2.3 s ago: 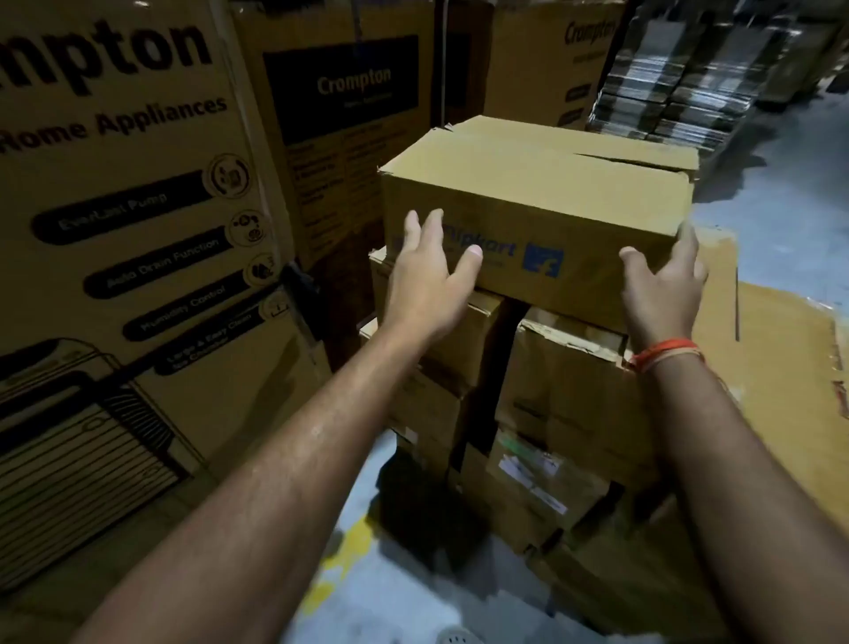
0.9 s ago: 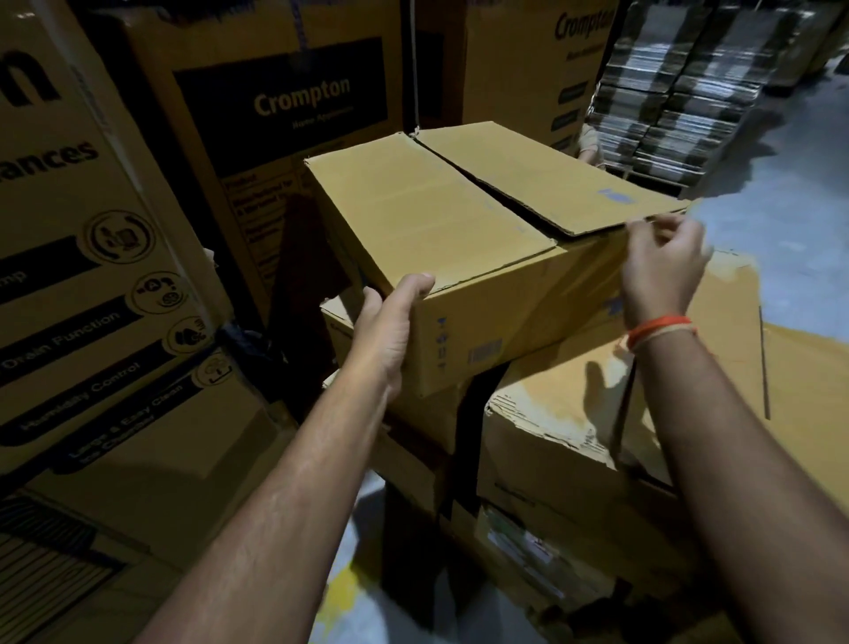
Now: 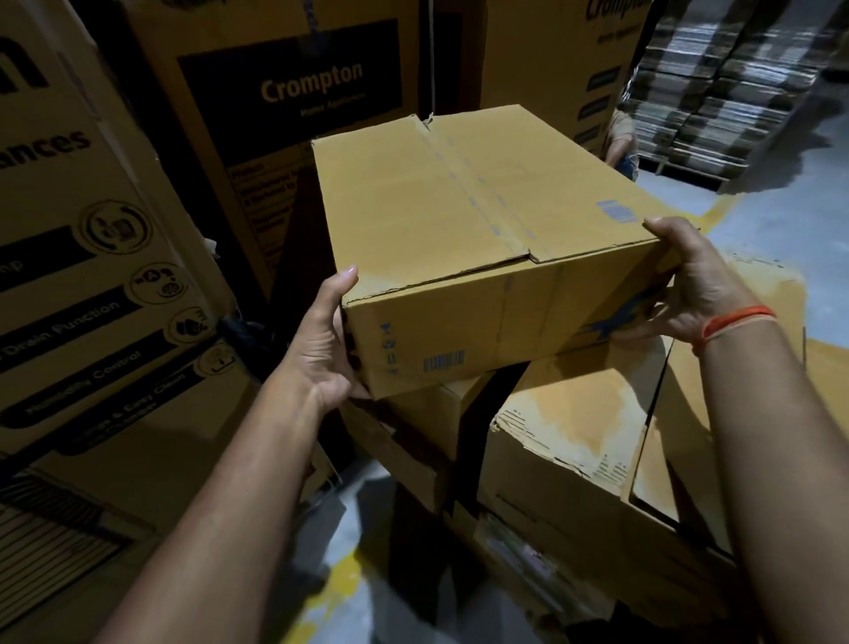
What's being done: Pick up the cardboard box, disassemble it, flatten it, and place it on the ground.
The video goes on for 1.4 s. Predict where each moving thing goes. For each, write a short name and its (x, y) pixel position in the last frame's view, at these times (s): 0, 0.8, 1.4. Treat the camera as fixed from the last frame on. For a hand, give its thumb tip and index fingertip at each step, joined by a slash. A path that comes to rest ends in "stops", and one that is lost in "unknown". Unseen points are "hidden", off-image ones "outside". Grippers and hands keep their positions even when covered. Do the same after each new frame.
brown Flipkart cardboard box: (491, 246) (284, 510) outside
left hand: (355, 272)/(397, 292) outside/(88, 601) outside
right hand: (642, 216)/(641, 234) (578, 449)/(572, 448) outside

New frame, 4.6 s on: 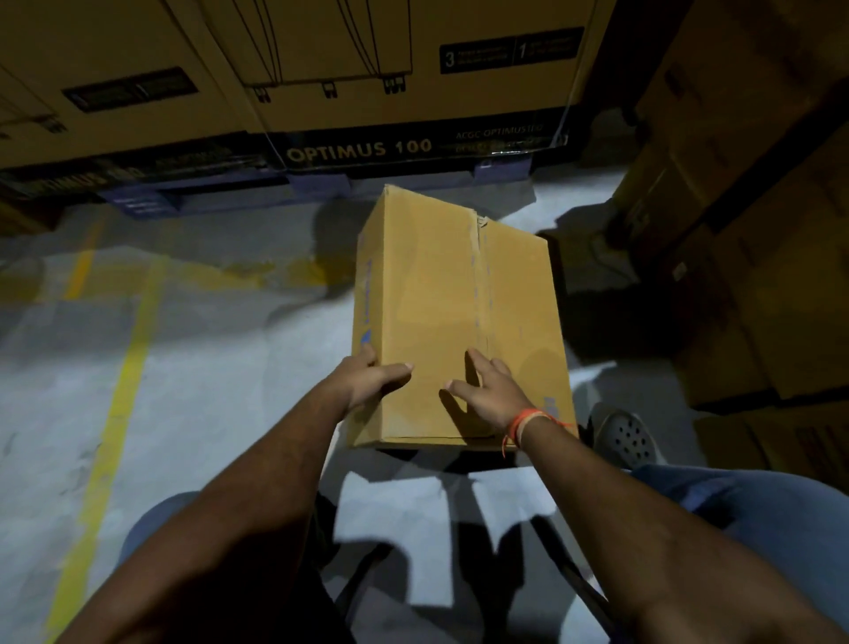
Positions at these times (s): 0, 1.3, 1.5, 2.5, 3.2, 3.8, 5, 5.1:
brown Flipkart cardboard box: (458, 325) (460, 296) (429, 289) (484, 329) (416, 342) (406, 338) (409, 346) (411, 346)
left hand: (419, 359)/(386, 357) (385, 310)/(382, 343) (385, 309)/(350, 332) (490, 354)/(479, 336) (433, 391)/(391, 374) (416, 407)/(415, 380) (348, 383)/(292, 356) (347, 388)/(300, 356)
right hand: (446, 380)/(470, 347) (455, 345)/(491, 318) (466, 330)/(466, 332) (544, 328)/(599, 320) (470, 422)/(482, 364) (425, 428)/(399, 371) (455, 398)/(458, 332) (446, 406)/(451, 335)

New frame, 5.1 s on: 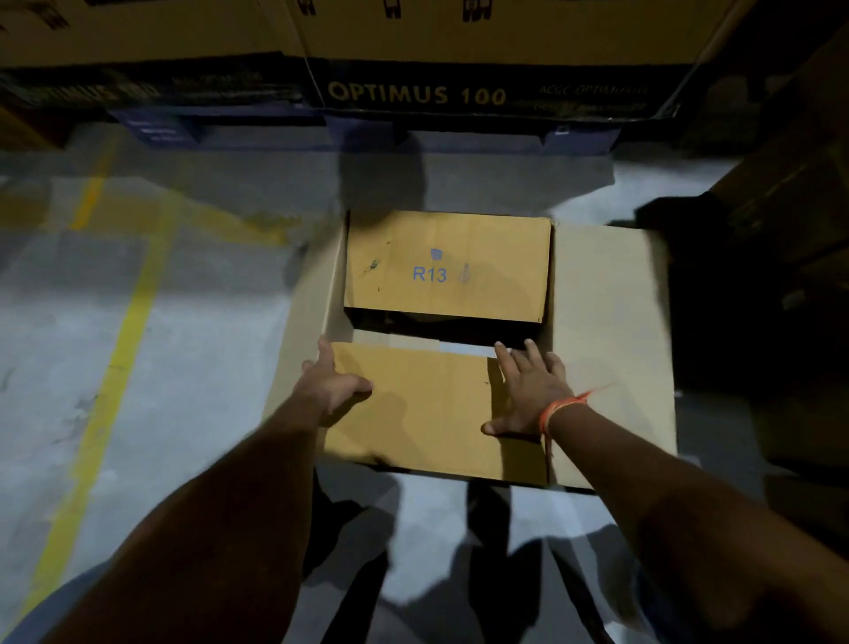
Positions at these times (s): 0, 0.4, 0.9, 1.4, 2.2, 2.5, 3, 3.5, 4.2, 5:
brown Flipkart cardboard box: (451, 348) (458, 351) (459, 356) (457, 369) (452, 354) (450, 355) (448, 388) (450, 431) (468, 380) (467, 390)
left hand: (370, 388)/(319, 339) (387, 389)/(346, 338) (384, 390)/(340, 347) (433, 409)/(419, 389) (431, 413)/(424, 400) (428, 421)/(427, 405) (422, 454)/(423, 443) (419, 496)/(430, 481) (444, 495)/(472, 497) (442, 521)/(475, 521)
right hand: (484, 427)/(499, 341) (508, 428)/(512, 370) (515, 432)/(518, 369) (521, 451)/(525, 398) (533, 428)/(526, 416) (535, 434)/(531, 425) (536, 479)/(527, 460) (572, 527)/(538, 512) (559, 514)/(536, 485) (551, 537)/(533, 519)

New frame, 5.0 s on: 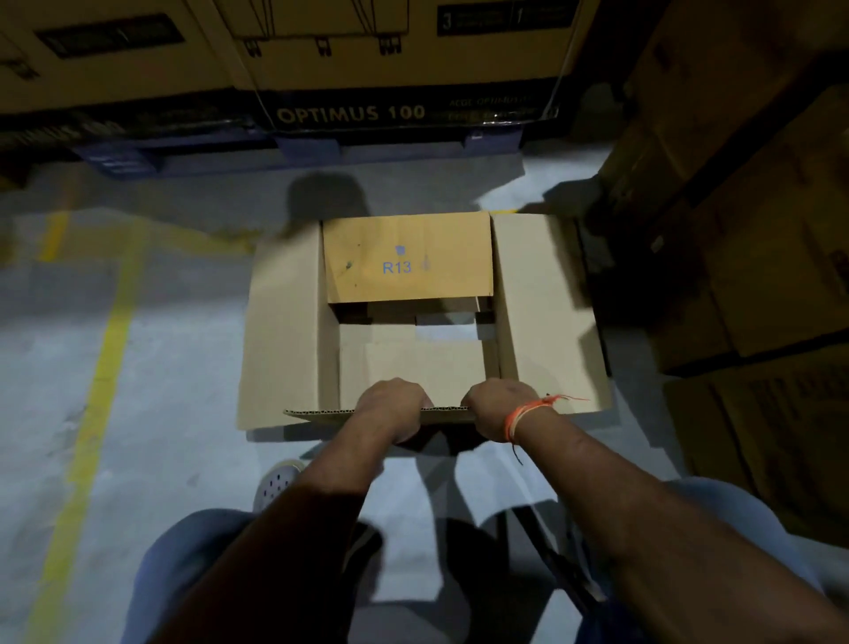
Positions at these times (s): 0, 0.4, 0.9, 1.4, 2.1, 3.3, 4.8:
brown Flipkart cardboard box: (414, 323) (415, 341) (414, 354) (416, 340) (417, 318) (420, 322) (500, 259)
left hand: (406, 419)/(432, 420) (413, 460)/(417, 440) (416, 459)/(407, 405) (434, 397)/(422, 387) (412, 310)/(401, 286) (322, 369)/(313, 368) (330, 249)/(328, 260)
right hand: (486, 416)/(475, 412) (490, 457)/(482, 438) (500, 448)/(485, 420) (460, 419)/(455, 404) (457, 323)/(464, 284) (415, 411)/(419, 373) (432, 326)/(440, 296)

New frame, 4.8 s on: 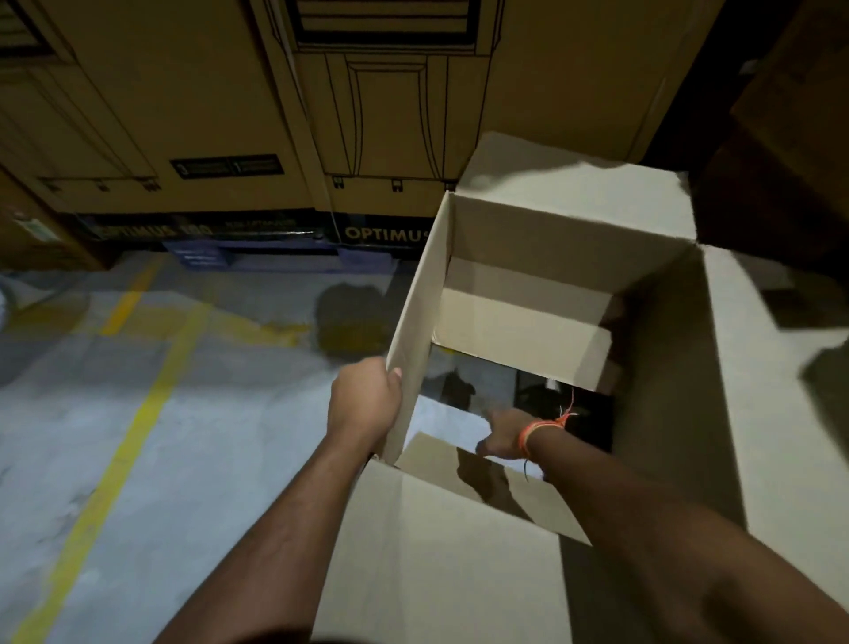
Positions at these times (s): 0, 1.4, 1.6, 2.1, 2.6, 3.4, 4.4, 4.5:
brown Flipkart cardboard box: (557, 385) (506, 404) (497, 422) (489, 434) (475, 440) (514, 465) (510, 462) (500, 467)
left hand: (392, 360)/(387, 369) (402, 391)/(384, 387) (407, 419)/(386, 441) (465, 433)/(426, 425) (461, 438)/(426, 424) (439, 423)/(433, 395) (399, 428)/(394, 432) (402, 436)/(387, 436)
right hand: (479, 447)/(486, 413) (534, 574)/(536, 571) (509, 560)/(521, 562) (492, 509)/(499, 488) (578, 470)/(632, 435) (570, 470)/(566, 455) (439, 514)/(442, 482) (487, 513)/(484, 488)

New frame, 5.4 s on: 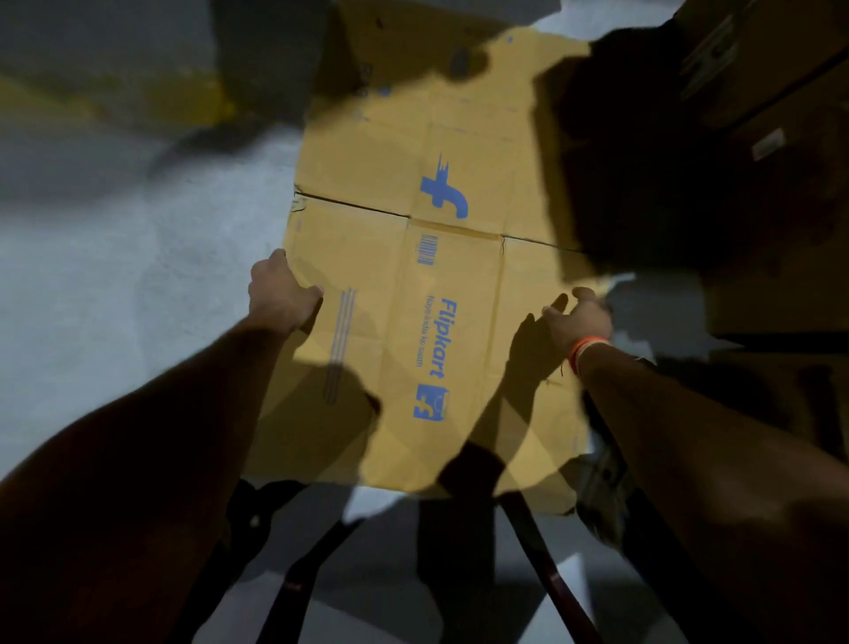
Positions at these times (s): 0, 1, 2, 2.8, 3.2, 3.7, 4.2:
brown Flipkart cardboard box: (438, 266) (429, 299) outside outside outside hidden hidden
left hand: (322, 292)/(293, 273) (304, 271)/(305, 262) outside outside unknown
right hand: (548, 308)/(575, 293) (541, 347)/(587, 290) outside outside unknown

